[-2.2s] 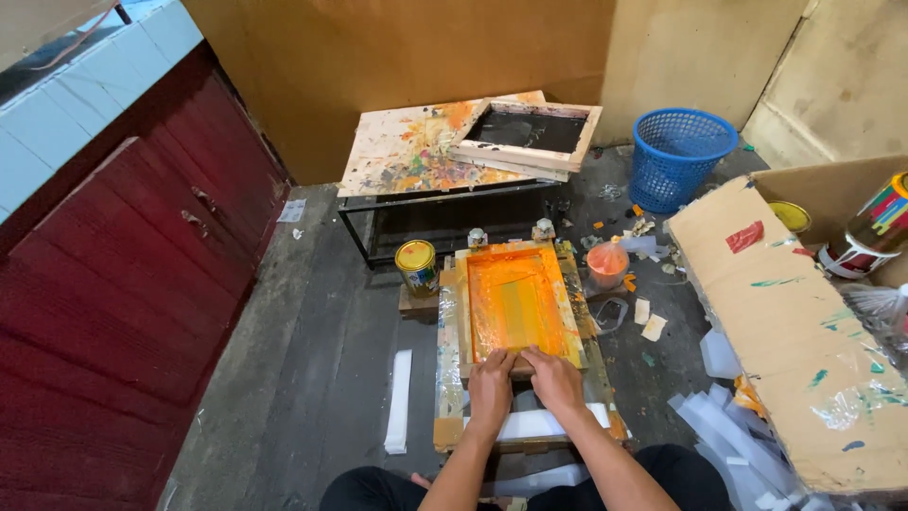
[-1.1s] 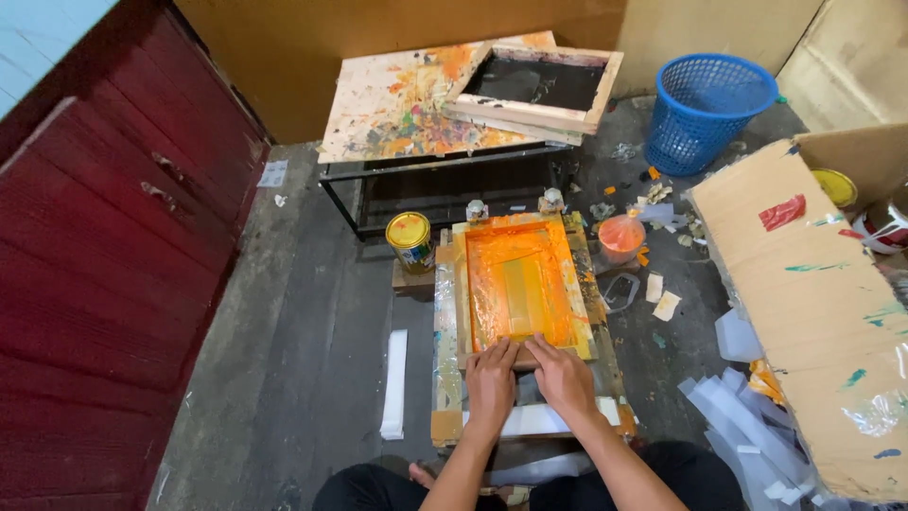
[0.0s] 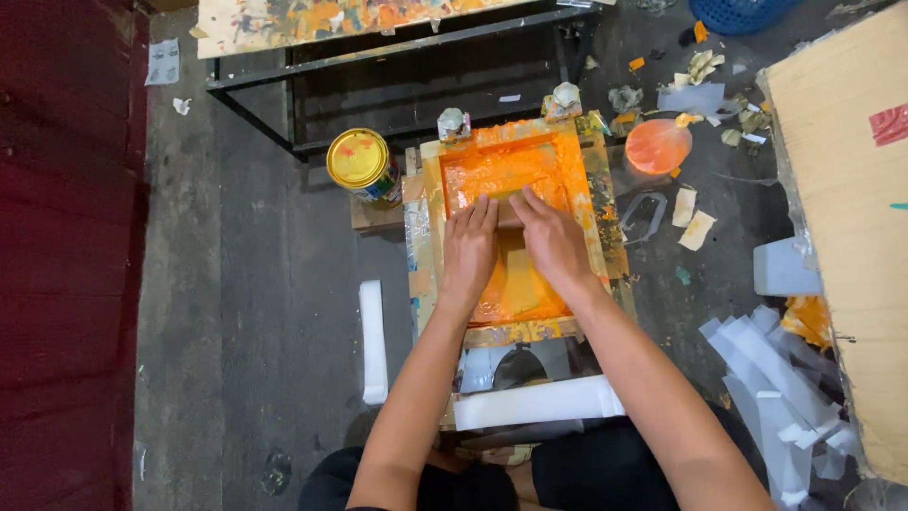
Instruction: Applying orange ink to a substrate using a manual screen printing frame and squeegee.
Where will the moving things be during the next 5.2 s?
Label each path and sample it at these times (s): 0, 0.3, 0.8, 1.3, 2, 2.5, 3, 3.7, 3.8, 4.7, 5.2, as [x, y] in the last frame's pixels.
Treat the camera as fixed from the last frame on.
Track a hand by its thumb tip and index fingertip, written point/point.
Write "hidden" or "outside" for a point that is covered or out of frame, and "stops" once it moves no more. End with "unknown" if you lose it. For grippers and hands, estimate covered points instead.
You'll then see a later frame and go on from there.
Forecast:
wooden squeegee: [508, 212] [510, 229] [526, 327] [529, 343] [530, 344] [528, 343] [527, 338] [525, 315] [520, 289] [516, 266] [528, 325]
left hand: [488, 226]/[493, 202] [492, 241]/[500, 220] [506, 336]/[514, 331] [511, 356]/[521, 340] [507, 363]/[517, 335] [508, 359]/[517, 331] [506, 358]/[515, 329] [504, 330]/[512, 315] [501, 300]/[511, 285] [498, 275]/[507, 257] [506, 337]/[515, 334]
right hand: [531, 229]/[513, 198] [531, 244]/[515, 219] [554, 335]/[534, 324] [560, 351]/[535, 331] [563, 354]/[540, 325] [560, 352]/[541, 324] [559, 347]/[539, 322] [550, 320]/[537, 310] [542, 298]/[528, 285] [541, 277]/[522, 260] [554, 335]/[532, 315]

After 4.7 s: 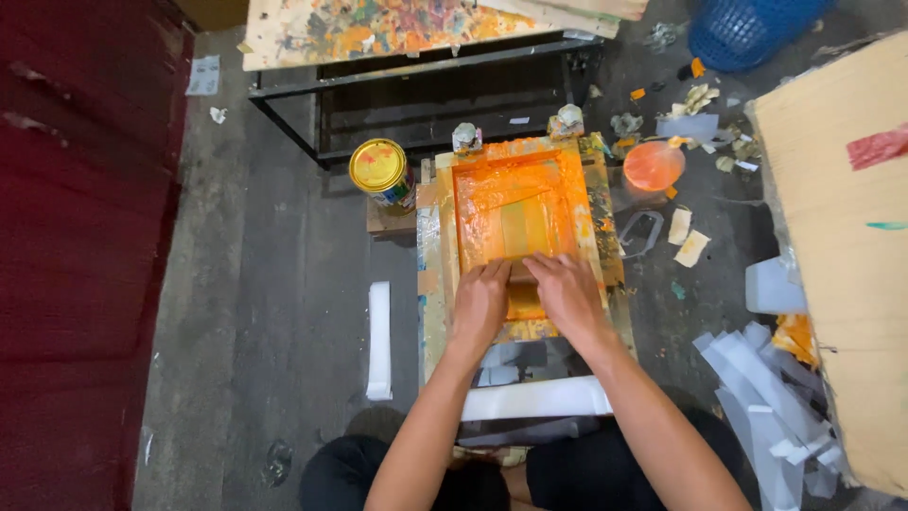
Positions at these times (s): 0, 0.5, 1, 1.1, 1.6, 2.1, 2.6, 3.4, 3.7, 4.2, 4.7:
wooden squeegee: [518, 271] [528, 328] [529, 339] [529, 338] [527, 337] [528, 335] [527, 332] [514, 246] [512, 215] [517, 278] [527, 330]
left hand: [501, 280]/[510, 263] [506, 338]/[515, 335] [512, 355]/[520, 334] [511, 355]/[520, 333] [510, 353]/[518, 329] [509, 349]/[518, 326] [509, 349]/[518, 327] [500, 258]/[505, 236] [496, 224]/[501, 207] [504, 284]/[510, 270] [510, 338]/[515, 329]
right hand: [541, 283]/[524, 265] [552, 338]/[532, 319] [552, 355]/[537, 325] [552, 358]/[537, 326] [550, 360]/[535, 327] [549, 356]/[534, 325] [547, 353]/[532, 326] [536, 261]/[519, 234] [535, 229]/[518, 206] [536, 292]/[521, 268] [552, 337]/[532, 321]

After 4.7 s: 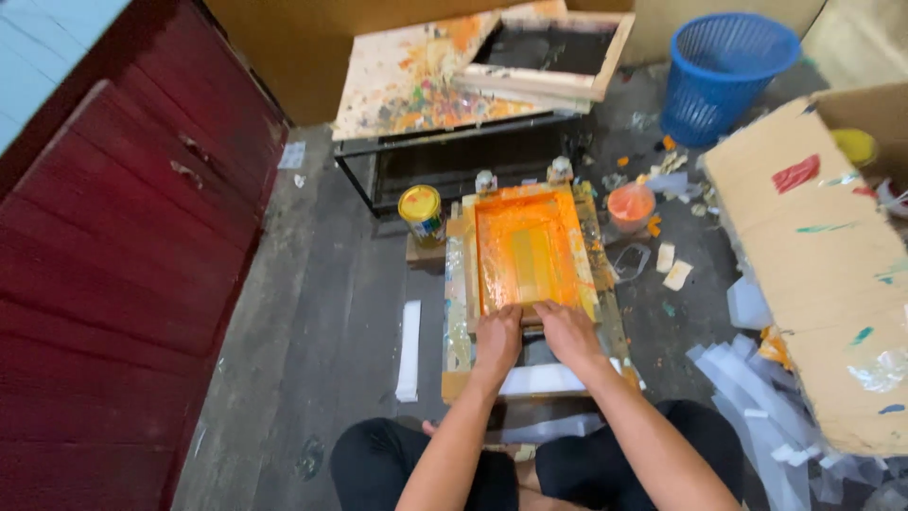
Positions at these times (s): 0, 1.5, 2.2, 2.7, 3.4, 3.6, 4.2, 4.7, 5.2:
wooden squeegee: [528, 315] [527, 312] [527, 307] [521, 283] [521, 248] [523, 278] [530, 312] stops
left hand: [514, 323]/[518, 316] [512, 325]/[517, 303] [517, 327]/[519, 302] [511, 296]/[515, 277] [507, 256]/[513, 244] [511, 292]/[514, 278] [514, 323]/[514, 319] [509, 327]/[516, 319] [514, 330]/[518, 311]
right hand: [547, 318]/[531, 307] [547, 325]/[536, 301] [546, 322]/[531, 300] [539, 289]/[523, 270] [536, 257]/[523, 240] [541, 285]/[527, 269] [549, 320]/[535, 304] [548, 327]/[535, 306] [540, 329]/[535, 305]

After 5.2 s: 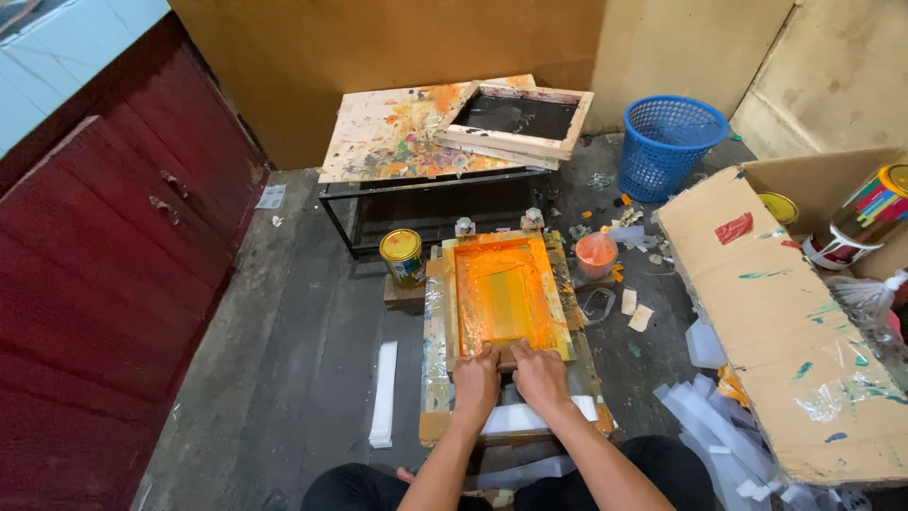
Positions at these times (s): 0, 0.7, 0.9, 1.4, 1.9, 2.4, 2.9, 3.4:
wooden squeegee: [505, 356] [504, 349] [505, 347] [504, 337] [498, 270] [503, 316] [509, 352] [510, 352]
left hand: [492, 373]/[496, 353] [489, 361]/[495, 340] [485, 361]/[495, 339] [490, 342]/[497, 338] [483, 272]/[490, 260] [489, 322]/[498, 316] [490, 361]/[500, 356] [492, 359]/[503, 343]
right hand: [518, 371]/[513, 347] [519, 366]/[513, 339] [523, 360]/[510, 337] [524, 343]/[506, 329] [513, 283]/[503, 266] [517, 324]/[505, 310] [529, 355]/[515, 343] [528, 366]/[516, 342]

